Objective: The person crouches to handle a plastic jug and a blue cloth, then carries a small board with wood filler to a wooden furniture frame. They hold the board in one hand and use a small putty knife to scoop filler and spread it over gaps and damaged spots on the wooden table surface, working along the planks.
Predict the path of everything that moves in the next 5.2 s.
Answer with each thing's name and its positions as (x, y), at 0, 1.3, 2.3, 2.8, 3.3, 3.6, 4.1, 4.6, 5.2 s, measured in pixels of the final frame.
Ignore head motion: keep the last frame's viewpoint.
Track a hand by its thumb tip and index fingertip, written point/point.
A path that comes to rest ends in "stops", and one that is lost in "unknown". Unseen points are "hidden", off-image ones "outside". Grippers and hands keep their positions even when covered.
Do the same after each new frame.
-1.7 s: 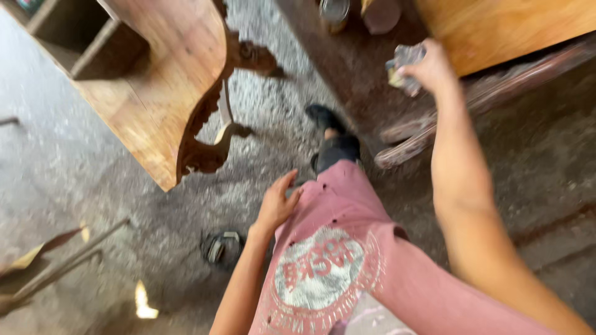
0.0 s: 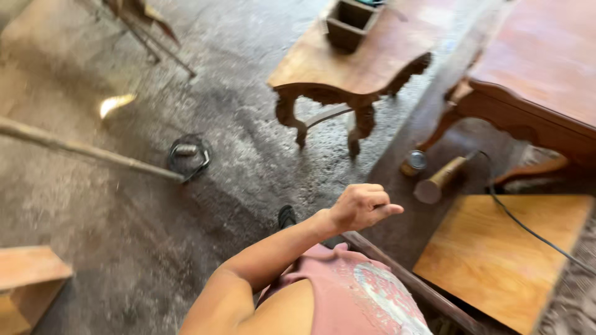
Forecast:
left hand: (400, 210)/(386, 207) (154, 86)/(155, 85) (45, 10)/(44, 9) outside outside outside outside outside outside
right hand: (534, 250)/(553, 253) (185, 63)/(180, 56) outside outside outside outside outside outside outside

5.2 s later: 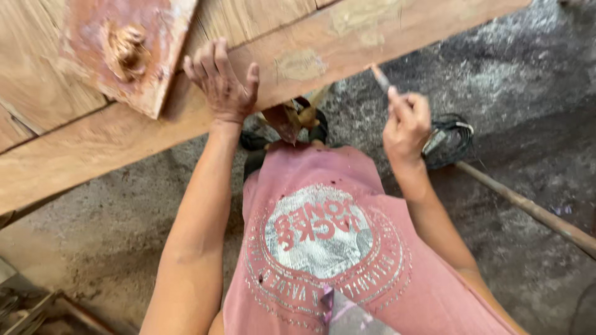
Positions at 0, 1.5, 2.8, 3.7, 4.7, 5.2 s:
small putty knife: (382, 80) (387, 49) (414, 25) (443, 15) (430, 73) (485, 10)
left hand: (257, 61)/(221, 33) (257, 57)/(222, 31) (259, 59)/(223, 34) (261, 51)/(224, 24) (310, 11)/outside (300, 12)/outside
right hand: (392, 105)/(389, 87) (392, 82)/(385, 69) (419, 54)/(417, 35) (434, 35)/(426, 30) (394, 86)/(405, 61) (435, 44)/(455, 24)

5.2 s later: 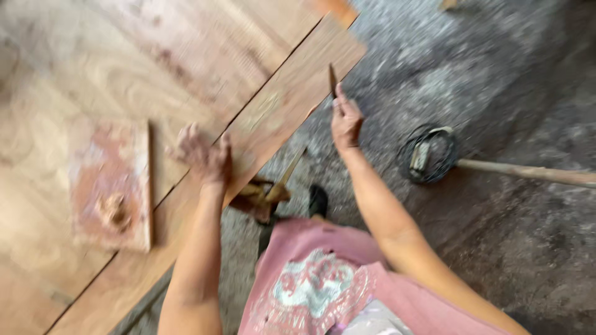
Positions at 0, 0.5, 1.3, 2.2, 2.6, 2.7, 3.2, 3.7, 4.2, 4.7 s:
small putty knife: (332, 81) (354, 107) (325, 108) (328, 109) (315, 115) (323, 108) (335, 85) (327, 82) (338, 82) (322, 84)
left hand: (227, 135)/(195, 124) (231, 137)/(198, 126) (237, 136)/(202, 125) (239, 137)/(203, 126) (239, 137)/(202, 125) (239, 136)/(202, 125) (239, 136)/(203, 126) (240, 136)/(203, 126) (241, 138)/(204, 127) (242, 141)/(206, 130)
right hand: (336, 105)/(338, 88) (367, 122)/(364, 108) (342, 125)/(336, 115) (345, 122)/(337, 113) (340, 122)/(332, 114) (347, 112)/(339, 104) (355, 93)/(347, 83) (351, 88)/(341, 78) (357, 93)/(348, 85) (343, 93)/(333, 86)

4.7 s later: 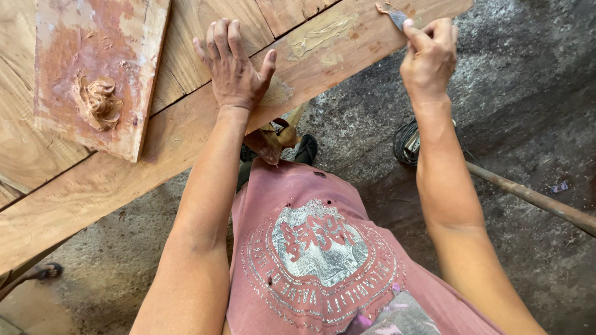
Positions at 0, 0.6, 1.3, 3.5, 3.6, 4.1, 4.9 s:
small wooden board with filler: (101, 71) (101, 71) (101, 71) hidden (108, 52) (93, 45) (254, 129)
small putty knife: (395, 17) (409, 12) (378, 20) (380, 149) (395, 152) (415, 117) (427, 20)
right hand: (413, 38)/(407, 25) (415, 37)/(409, 25) (401, 36)/(394, 22) (393, 169)/(391, 154) (405, 174)/(405, 159) (425, 136)/(425, 122) (447, 29)/(440, 18)

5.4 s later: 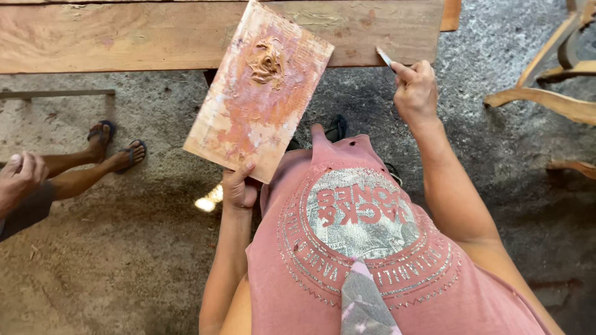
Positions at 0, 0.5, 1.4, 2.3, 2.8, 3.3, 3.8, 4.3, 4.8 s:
small wooden board with filler: (260, 92) (224, 106) (236, 110) (227, 114) stops
small putty knife: (386, 58) (399, 46) (396, 55) (355, 80) (357, 54) (350, 49) (352, 57) (349, 59) (347, 52)
left hand: (252, 164)/(244, 140) (233, 180)/(217, 155) (244, 176)/(225, 154) (232, 181)/(216, 157) (236, 168)/(231, 149) (237, 160)/(235, 144) (241, 162)/(238, 146) stops
right hand: (404, 75)/(396, 63) (410, 64)/(403, 51) (411, 72)/(406, 59) (376, 92)/(367, 83) (370, 65)/(364, 57) (367, 57)/(361, 49) (368, 65)/(363, 57) (366, 67)/(360, 59) (365, 59)/(359, 52)

